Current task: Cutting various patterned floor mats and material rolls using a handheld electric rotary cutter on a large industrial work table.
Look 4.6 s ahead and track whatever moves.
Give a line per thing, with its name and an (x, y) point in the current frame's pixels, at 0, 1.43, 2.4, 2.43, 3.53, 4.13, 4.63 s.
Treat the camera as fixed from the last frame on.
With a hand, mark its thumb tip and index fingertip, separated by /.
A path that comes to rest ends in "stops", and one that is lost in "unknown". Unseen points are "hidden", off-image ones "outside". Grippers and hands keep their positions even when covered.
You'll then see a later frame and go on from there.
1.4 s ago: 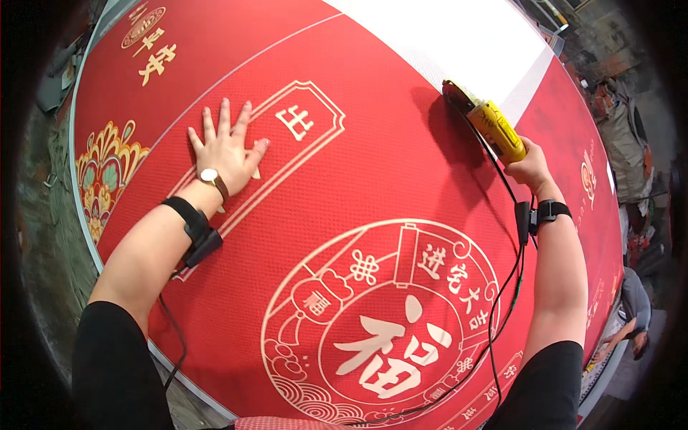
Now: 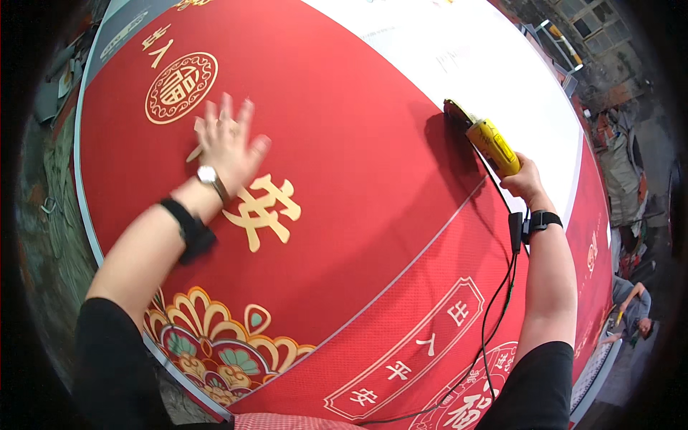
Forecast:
yellow electric rotary cutter: (487, 142) (382, 30) outside outside outside outside outside
left hand: (260, 139)/(247, 101) (239, 121)/(244, 90) (196, 42)/(195, 26) (195, 42)/(195, 27) (170, 15)/(169, 7) unknown
right hand: (502, 181)/(502, 158) (395, 50)/(402, 42) (317, 2)/outside (315, 2)/outside outside outside outside

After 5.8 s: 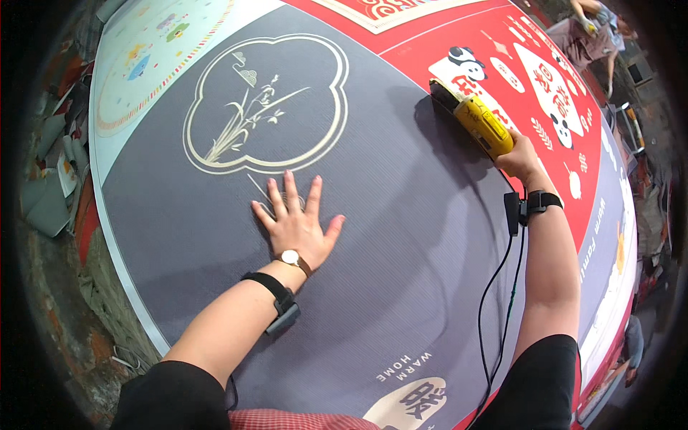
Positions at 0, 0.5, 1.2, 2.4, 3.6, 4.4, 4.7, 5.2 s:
yellow electric rotary cutter: (478, 120) (437, 76) (363, 26) outside outside outside stops
left hand: (335, 217)/(315, 178) (339, 243)/(324, 198) (213, 75)/(203, 58) (182, 33)/(181, 24) (170, 31)/(168, 23) (169, 35)/(172, 27) (169, 33)/(175, 26) (156, 14)/(159, 10)
right hand: (499, 160)/(498, 132) (461, 109)/(459, 85) (381, 46)/(383, 31) outside outside outside outside outside

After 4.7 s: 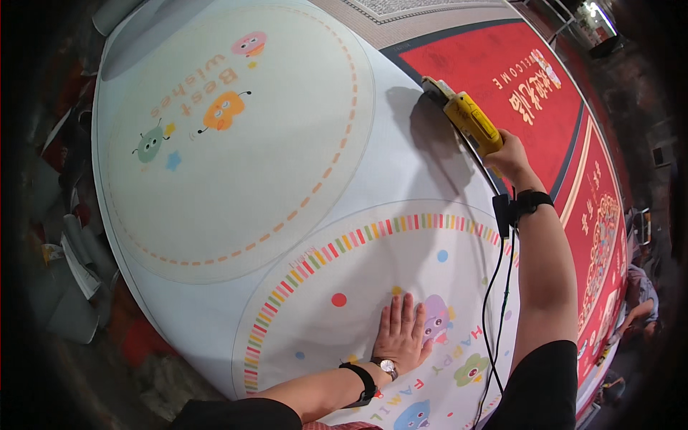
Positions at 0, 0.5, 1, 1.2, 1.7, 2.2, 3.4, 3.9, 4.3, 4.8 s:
yellow electric rotary cutter: (468, 118) (454, 101) (412, 60) (394, 46) (352, 13) outside outside outside outside outside
left hand: (429, 343)/(421, 306) (317, 200)/(305, 160) (204, 71)/(199, 53) (205, 75)/(198, 55) (207, 75)/(200, 56) (209, 80)/(201, 60) unknown
right hand: (485, 161)/(488, 140) (472, 138)/(476, 117) (428, 90)/(434, 74) (410, 72)/(416, 59) (364, 32)/(371, 22) (329, 2)/outside outside outside outside outside

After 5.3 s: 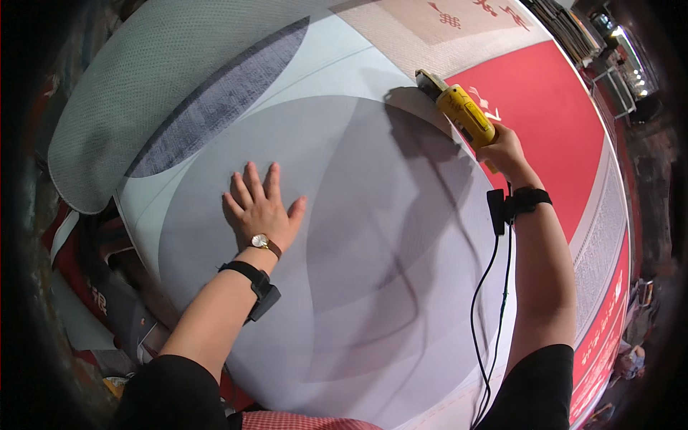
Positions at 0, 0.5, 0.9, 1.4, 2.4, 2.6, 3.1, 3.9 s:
yellow electric rotary cutter: (461, 111) (427, 68) (513, 262) (221, 416) (201, 380) (197, 366) (177, 286) (193, 189)
white mat with gray circle print: (333, 247) (333, 247) (333, 247) (336, 263) (343, 287) (343, 283) (364, 276) (364, 276)
gray-backed mat roll: (177, 67) (177, 67) (177, 67) (177, 67) (177, 67) (177, 67) (177, 67) (142, 94)
left hand: (294, 200)/(272, 165) (305, 201)/(279, 168) (294, 223)/(290, 188) (164, 238)/(150, 223) (154, 278)/(160, 276) (155, 276)/(162, 274) (145, 286)/(153, 284) (68, 156)/(75, 127)
right hand: (479, 145)/(479, 135) (459, 101)/(457, 78) (487, 345)/(502, 303) outside/(216, 425) (188, 405)/(208, 400) (186, 393)/(204, 385) (160, 317)/(182, 314) (165, 207)/(183, 211)

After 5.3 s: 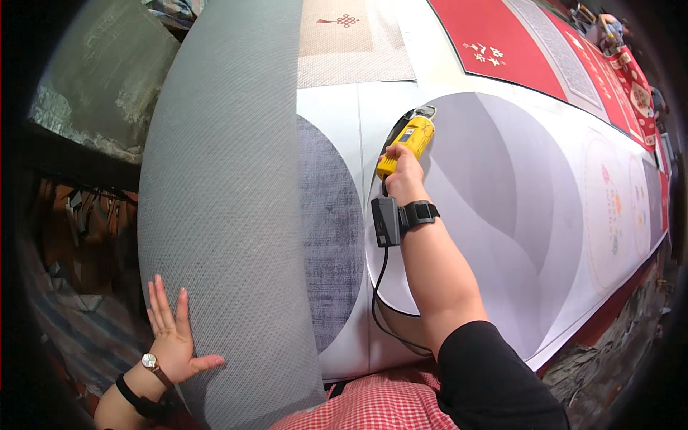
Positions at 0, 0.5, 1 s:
yellow electric rotary cutter: (410, 138) (441, 107) (494, 113)
gray-backed mat roll: (226, 199) (214, 174) (214, 168)
left hand: (219, 366)/(176, 290) (200, 370)/(160, 292) (196, 367)/(158, 292)
right hand: (387, 150)/(396, 150) (421, 105)/(426, 111) (484, 124)/(474, 118)

